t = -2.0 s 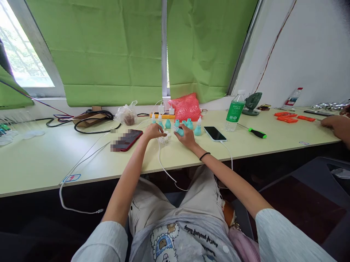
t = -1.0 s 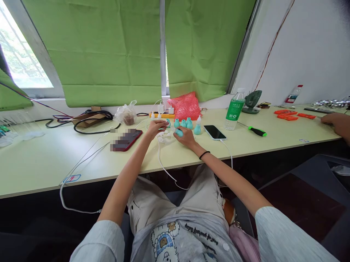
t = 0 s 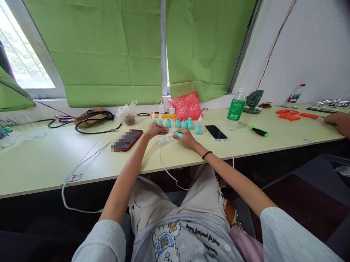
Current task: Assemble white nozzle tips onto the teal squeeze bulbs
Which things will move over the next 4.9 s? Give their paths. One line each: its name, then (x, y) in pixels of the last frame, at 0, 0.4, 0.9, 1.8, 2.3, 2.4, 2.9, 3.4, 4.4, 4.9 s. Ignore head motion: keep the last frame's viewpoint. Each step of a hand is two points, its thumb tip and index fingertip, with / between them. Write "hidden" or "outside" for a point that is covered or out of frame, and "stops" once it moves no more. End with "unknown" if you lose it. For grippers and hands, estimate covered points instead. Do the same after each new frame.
teal squeeze bulb: (179, 135) (181, 138) (181, 132) (177, 128) stops
white nozzle tip: (171, 131) (172, 132) (175, 123) (177, 119) stops
left hand: (169, 131)/(168, 130) (170, 130)/(170, 130) (170, 121)/(171, 123) (169, 135)/(170, 133) (173, 133)/(174, 130) (178, 136)/(181, 132) (184, 141)/(183, 140) (185, 140)/(185, 138) (182, 137)/(180, 136) (180, 139)/(181, 137)
right hand: (173, 136)/(174, 137) (175, 134)/(177, 139) (178, 126)/(176, 129) (178, 127)/(180, 121) (187, 139)/(182, 137) (187, 138)/(182, 134) (186, 139)/(184, 135) (187, 139)/(183, 135) (183, 140)/(182, 136) (182, 140)/(181, 138)

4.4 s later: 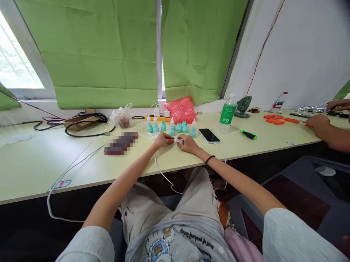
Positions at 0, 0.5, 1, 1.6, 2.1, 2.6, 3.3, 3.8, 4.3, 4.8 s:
white nozzle tip: (177, 140) (178, 141) (178, 141) (176, 140) (168, 130) (165, 131) stops
left hand: (177, 141)/(175, 140) (175, 142)/(176, 141) (175, 141)/(175, 141) (175, 143)/(178, 139) (169, 130)/(168, 130) (167, 130)/(164, 129) (167, 130)/(163, 127) (167, 131)/(164, 132) (162, 126)/(161, 129) (164, 128)/(162, 129)
right hand: (178, 143)/(177, 140) (177, 143)/(176, 141) (177, 143)/(175, 141) (178, 141)/(176, 136) (168, 133)/(167, 129) (163, 134)/(164, 132) (162, 134)/(164, 131) (163, 136)/(164, 133) (169, 133)/(168, 129) (179, 132)/(181, 121)

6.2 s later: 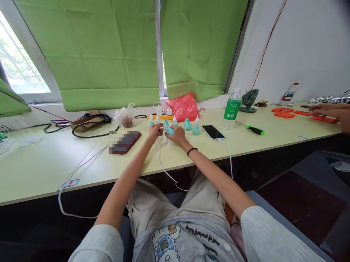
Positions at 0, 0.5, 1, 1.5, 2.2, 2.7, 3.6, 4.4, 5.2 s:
teal squeeze bulb: (170, 130) (170, 133) (173, 135) (177, 136) (174, 131) (175, 131) (173, 132) (173, 134) (168, 133)
white nozzle tip: (164, 130) (165, 132) (167, 133) (170, 132) (177, 122) (178, 123) (167, 131) (168, 135) (164, 132)
left hand: (163, 123)/(164, 124) (168, 128)/(166, 131) (169, 129)/(169, 131) (171, 131)/(171, 130) (163, 130)/(163, 128) (162, 137)/(168, 134) (167, 128)/(167, 130) (169, 133)/(166, 133) unknown
right hand: (166, 133)/(169, 130) (169, 136)/(170, 136) (169, 138)/(173, 138) (172, 136)/(174, 137) (173, 128)/(172, 124) (173, 129)/(170, 125) (173, 134)/(172, 135) (170, 138)/(175, 139) (167, 135)/(167, 135)

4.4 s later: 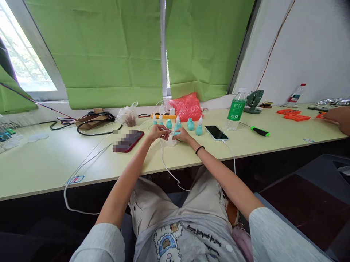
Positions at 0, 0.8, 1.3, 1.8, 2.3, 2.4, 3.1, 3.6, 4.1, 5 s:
teal squeeze bulb: (177, 134) (172, 132) (174, 133) (188, 120) (187, 126) stops
white nozzle tip: (171, 135) (167, 131) (168, 131) (190, 113) (188, 119) stops
white nozzle tip: hidden hidden hidden hidden hidden hidden (174, 142) (172, 144) (174, 131) (173, 133)
right hand: (173, 138)/(178, 139) (170, 134)/(171, 135) (169, 135)/(172, 138) (183, 120)/(187, 117) (185, 127)/(188, 124) (186, 128)/(188, 125) (174, 133)/(174, 134) (173, 147)/(174, 144) (172, 129)/(173, 132) unknown

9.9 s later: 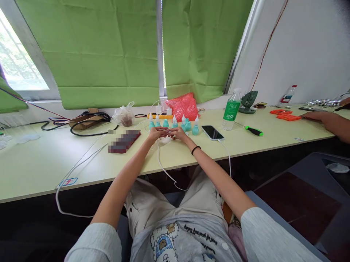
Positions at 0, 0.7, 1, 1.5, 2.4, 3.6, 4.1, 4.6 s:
teal squeeze bulb: hidden hidden hidden hidden (182, 107) (175, 134) (175, 136) (179, 136)
left hand: (169, 131)/(168, 129) (167, 127)/(166, 129) (168, 128)/(166, 129) (166, 126)/(165, 128) (159, 124)/(160, 124) (169, 133)/(167, 135) (171, 138)/(170, 136) (174, 136)/(174, 133)
right hand: (169, 135)/(167, 133) (168, 131)/(167, 133) (168, 130)/(168, 129) (189, 121)/(188, 119) (184, 105)/(183, 103) (175, 136)/(173, 134) (174, 141)/(176, 139) (175, 140)/(178, 140)

